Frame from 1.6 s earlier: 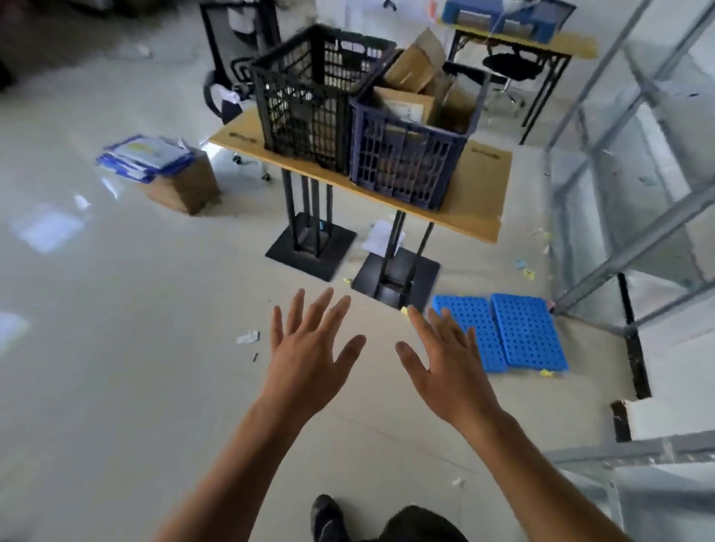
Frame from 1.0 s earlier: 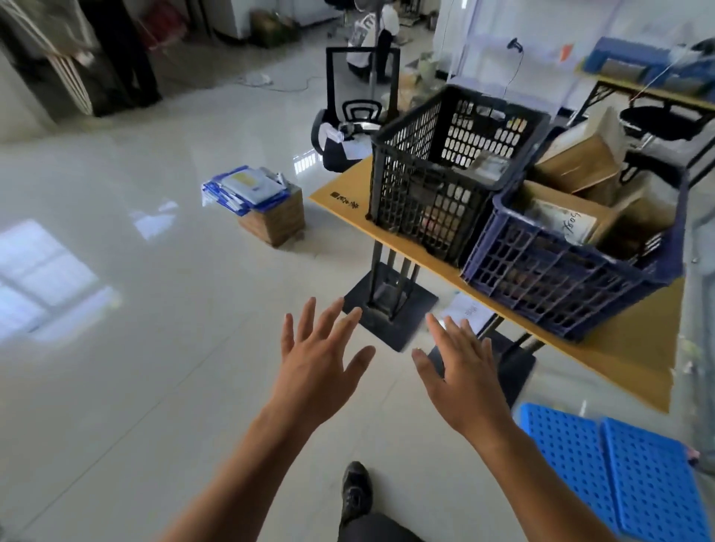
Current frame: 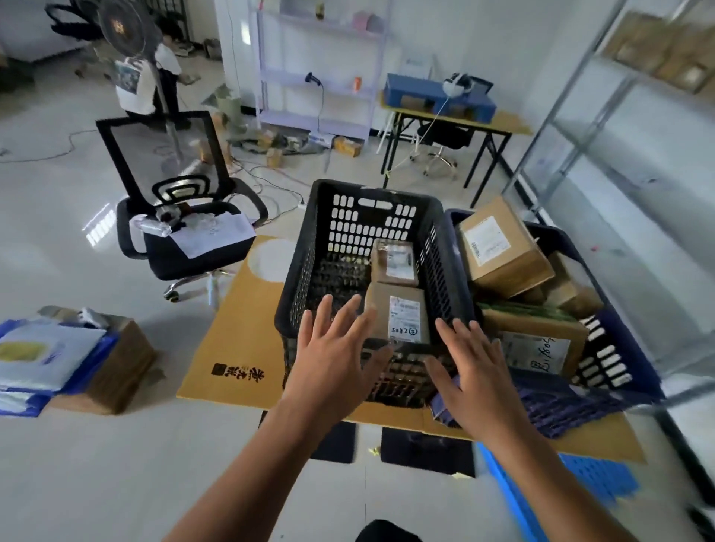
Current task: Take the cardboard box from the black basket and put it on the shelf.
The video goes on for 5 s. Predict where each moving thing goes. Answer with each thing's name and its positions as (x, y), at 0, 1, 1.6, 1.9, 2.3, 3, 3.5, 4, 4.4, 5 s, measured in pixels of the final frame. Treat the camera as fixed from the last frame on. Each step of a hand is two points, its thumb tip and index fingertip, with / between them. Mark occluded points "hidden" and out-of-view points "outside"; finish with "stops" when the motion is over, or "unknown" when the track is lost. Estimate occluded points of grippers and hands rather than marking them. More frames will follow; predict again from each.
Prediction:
cardboard box labelled 1-3 and 5082: (397, 316) (401, 320) (391, 257) (389, 232) (527, 323) hidden hidden hidden hidden hidden
left hand: (391, 345)/(374, 299) (404, 320)/(377, 303) (387, 260)/(375, 239) (382, 240)/(381, 207) (497, 291)/(518, 248) unknown
right hand: (434, 358)/(441, 315) (427, 288)/(437, 264) (410, 266)/(447, 253) (404, 255)/(450, 230) (537, 367)/(622, 355) unknown

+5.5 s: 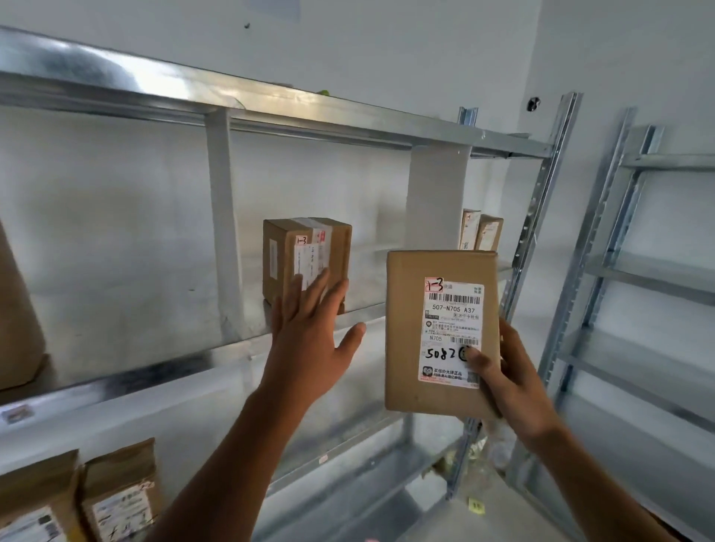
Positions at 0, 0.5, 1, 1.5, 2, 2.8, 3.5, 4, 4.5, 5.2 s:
cardboard box labelled 1-3 and 5082: (442, 333) (409, 255) (375, 255) (393, 247) (383, 247) hidden hidden hidden hidden hidden
left hand: (362, 324)/(342, 278) (365, 249)/(348, 219) (362, 245)/(333, 222) (367, 248)/(335, 227) (364, 241)/(334, 214) outside unknown
right hand: (468, 353)/(485, 310) (428, 265)/(439, 238) (391, 268)/(395, 239) (391, 227)/(380, 198) (377, 237)/(371, 209) outside unknown

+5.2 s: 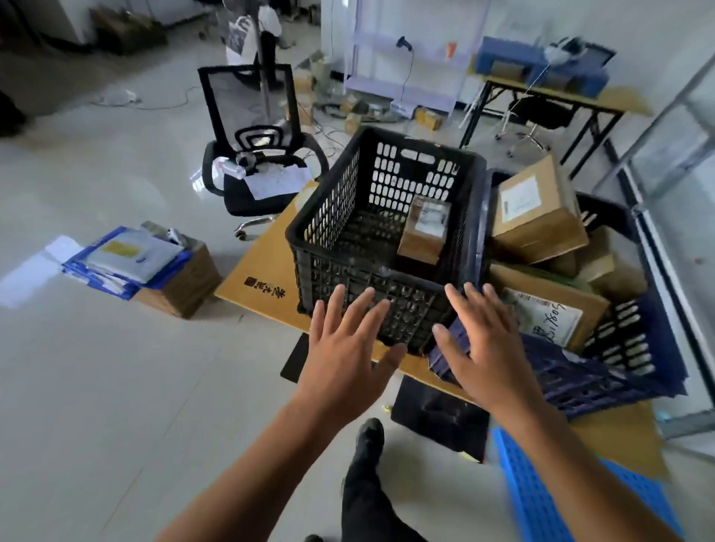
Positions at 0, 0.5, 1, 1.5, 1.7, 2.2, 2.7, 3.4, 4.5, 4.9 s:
small cardboard box labelled 1-2: (426, 229) (426, 229) (426, 229) (430, 220) (429, 224) (449, 166) (661, 430) hidden hidden hidden
left hand: (403, 342)/(386, 295) (419, 224)/(407, 196) (423, 218)/(400, 212) (436, 228)/(409, 216) (431, 231)/(407, 220) (439, 190)/(439, 163) (595, 424)/(634, 354) outside unknown
right hand: (442, 326)/(452, 283) (450, 211)/(460, 194) (441, 209)/(457, 190) (442, 210)/(459, 193) (443, 206)/(462, 192) (454, 192)/(482, 180) (649, 480)/outside unknown

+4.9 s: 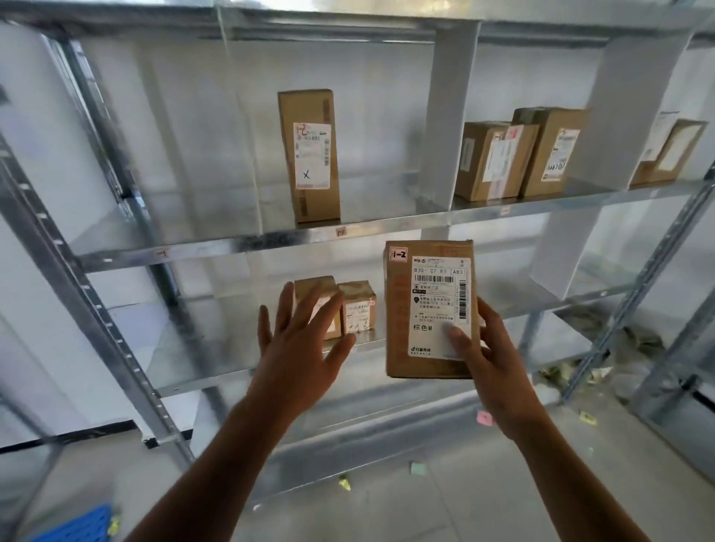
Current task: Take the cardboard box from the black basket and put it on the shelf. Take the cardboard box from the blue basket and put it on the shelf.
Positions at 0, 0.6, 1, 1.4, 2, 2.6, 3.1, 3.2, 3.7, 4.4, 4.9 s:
small cardboard box labelled 1-2: (431, 310) (377, 177) (371, 154) (371, 166) (375, 168) (375, 169) hidden hidden hidden hidden hidden
left hand: (351, 337)/(339, 292) (330, 193)/(301, 161) (327, 179)/(287, 153) (329, 185)/(301, 162) (334, 193)/(312, 165) (349, 263)/(323, 249) (298, 447)/(254, 441) (271, 509)/(218, 507) unknown
right hand: (453, 329)/(461, 298) (394, 193)/(404, 170) (382, 168)/(400, 143) (378, 181)/(390, 150) (376, 194)/(392, 159) (378, 256)/(365, 244) (317, 409)/(295, 385) (289, 461)/(265, 430) outside unknown

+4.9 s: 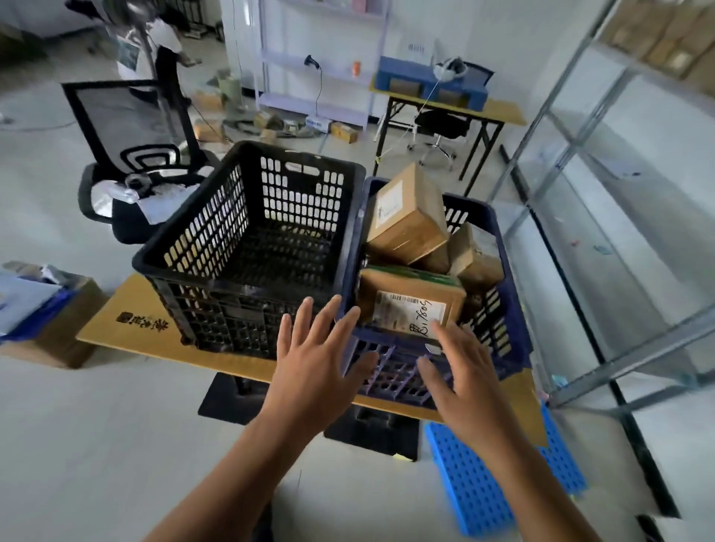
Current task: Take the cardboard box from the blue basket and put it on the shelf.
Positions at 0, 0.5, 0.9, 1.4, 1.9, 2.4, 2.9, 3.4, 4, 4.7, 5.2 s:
large cardboard box labelled 2-3: (407, 216) (407, 216) (407, 216) (412, 205) (420, 203) (429, 207) (468, 322) outside hidden hidden hidden
left hand: (373, 349)/(355, 301) (372, 265)/(366, 236) (401, 225)/(388, 198) (411, 212)/(399, 196) (411, 201)/(402, 184) (404, 211)/(395, 183) (413, 317)/(424, 270) (512, 504)/(548, 459) unknown
right hand: (425, 357)/(433, 315) (402, 284)/(422, 261) (433, 221)/(445, 210) (445, 193)/(448, 187) (452, 199)/(454, 191) (462, 219)/(476, 198) (461, 353)/(525, 334) outside unknown

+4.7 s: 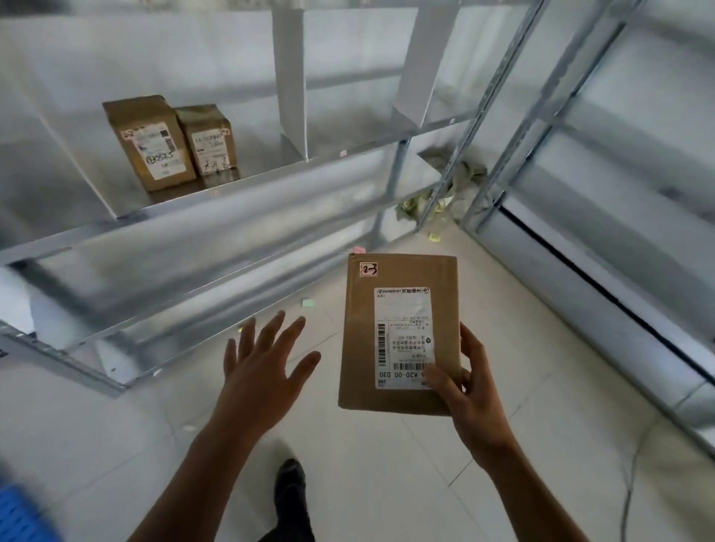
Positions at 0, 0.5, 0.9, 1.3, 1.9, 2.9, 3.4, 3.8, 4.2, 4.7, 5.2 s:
large cardboard box labelled 2-3: (400, 333) (418, 224) (439, 166) (405, 116) (352, 92) (334, 99) hidden hidden hidden hidden hidden
left hand: (312, 355)/(298, 316) (352, 236)/(341, 219) (392, 172)/(375, 167) (395, 118)/(370, 114) (349, 116)/(323, 97) (365, 181)/(342, 182) (403, 318)/(375, 343) (426, 471)/(410, 530) outside outside unknown
right hand: (427, 373)/(453, 323) (436, 247)/(459, 224) (458, 183)/(467, 166) (421, 133)/(423, 123) (362, 100)/(367, 80) (378, 174)/(363, 167) (386, 292)/(354, 293) (392, 430)/(348, 447) outside outside unknown

